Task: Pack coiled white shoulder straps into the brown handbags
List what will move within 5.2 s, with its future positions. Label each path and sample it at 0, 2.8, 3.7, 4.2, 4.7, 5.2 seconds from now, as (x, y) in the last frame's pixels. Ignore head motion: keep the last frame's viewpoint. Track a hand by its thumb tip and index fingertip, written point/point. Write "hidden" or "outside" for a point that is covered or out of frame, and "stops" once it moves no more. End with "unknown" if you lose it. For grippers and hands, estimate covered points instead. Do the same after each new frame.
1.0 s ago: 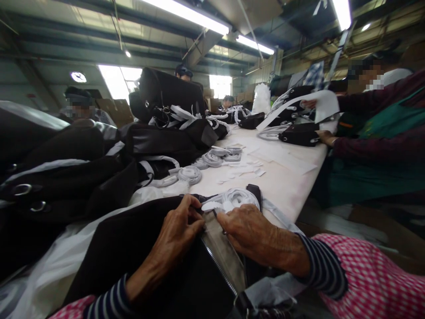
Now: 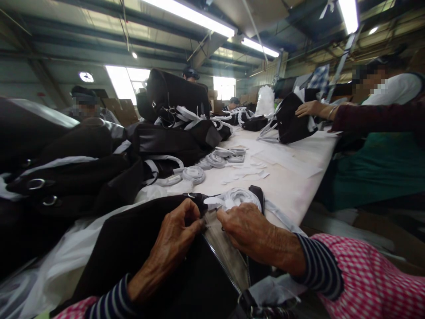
dark brown handbag with beige lining: (183, 270) (191, 257) stops
coiled white shoulder strap: (239, 200) (226, 218) (223, 210) (225, 213) (233, 210) (238, 212)
left hand: (204, 219)/(197, 222) (212, 219)/(210, 227) (210, 215)/(210, 223) (211, 215)/(210, 224) (213, 217)/(210, 229) (210, 216)/(208, 225)
right hand: (229, 230)/(223, 225) (214, 199)/(214, 202) (209, 208)/(210, 214) (208, 211)/(211, 213) (209, 215)/(212, 216) (225, 198)/(223, 199)

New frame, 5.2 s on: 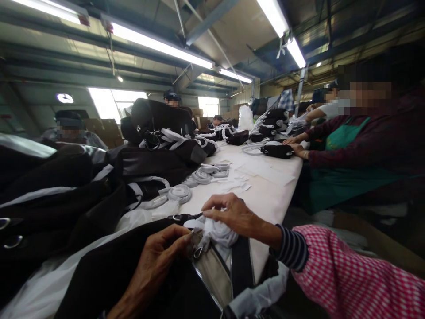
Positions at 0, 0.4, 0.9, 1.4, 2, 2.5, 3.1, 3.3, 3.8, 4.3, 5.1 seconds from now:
coiled white shoulder strap: (220, 228) (220, 226) (221, 226) (218, 227) (217, 227) (217, 216) (223, 254) (223, 253) (224, 259) stops
left hand: (193, 235)/(192, 245) (199, 220)/(200, 214) (219, 220)/(218, 212) (217, 219)/(213, 212) (216, 220)/(212, 212) (214, 225)/(213, 218) (202, 290)/(224, 272) (207, 262)/(217, 261) (220, 278)/(221, 249) (221, 282)/(224, 259) (219, 278)/(221, 259)
right hand: (206, 215)/(206, 217) (223, 220)/(224, 212) (223, 220)/(218, 204) (218, 226)/(215, 206) (218, 228)/(216, 209) (221, 227)/(219, 212) (243, 239)/(231, 245) (233, 232)/(226, 235) (223, 245)/(216, 249) (222, 246)/(217, 248) (224, 248)/(228, 257)

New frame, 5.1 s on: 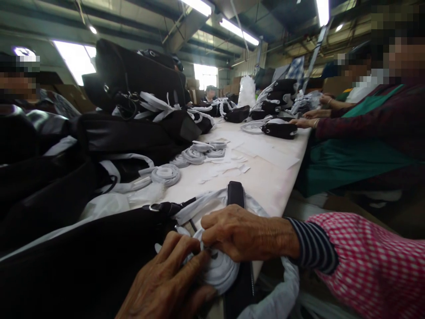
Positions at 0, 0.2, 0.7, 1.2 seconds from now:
right hand: (215, 244)/(219, 255) (214, 242)/(220, 256) (217, 264)/(215, 262) (227, 237)/(205, 246)

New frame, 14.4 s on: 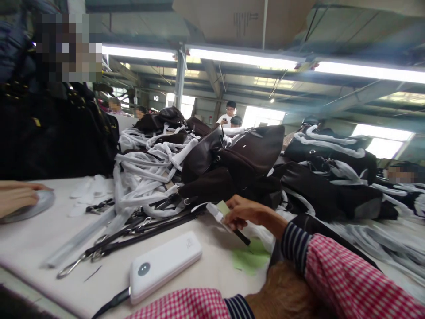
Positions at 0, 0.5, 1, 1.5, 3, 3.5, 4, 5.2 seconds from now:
coiled white strap with dark end and clasp: (219, 215) (234, 194) (385, 220) outside outside stops
small green paper tag: (224, 208) (253, 187) (417, 215) outside outside outside hidden hidden
dark brown handbag with wrapped handles: (309, 239) (299, 254) (364, 306) (345, 279) (367, 301) (322, 283) (316, 287) (316, 283)
left hand: (346, 316)/(343, 288) (341, 314)/(326, 294) (326, 277)/(310, 291) (331, 259)/(315, 256) outside unknown
right hand: (225, 224)/(229, 225) (252, 202)/(255, 205) (400, 230)/(405, 234) outside outside outside outside (349, 295)/(367, 313)

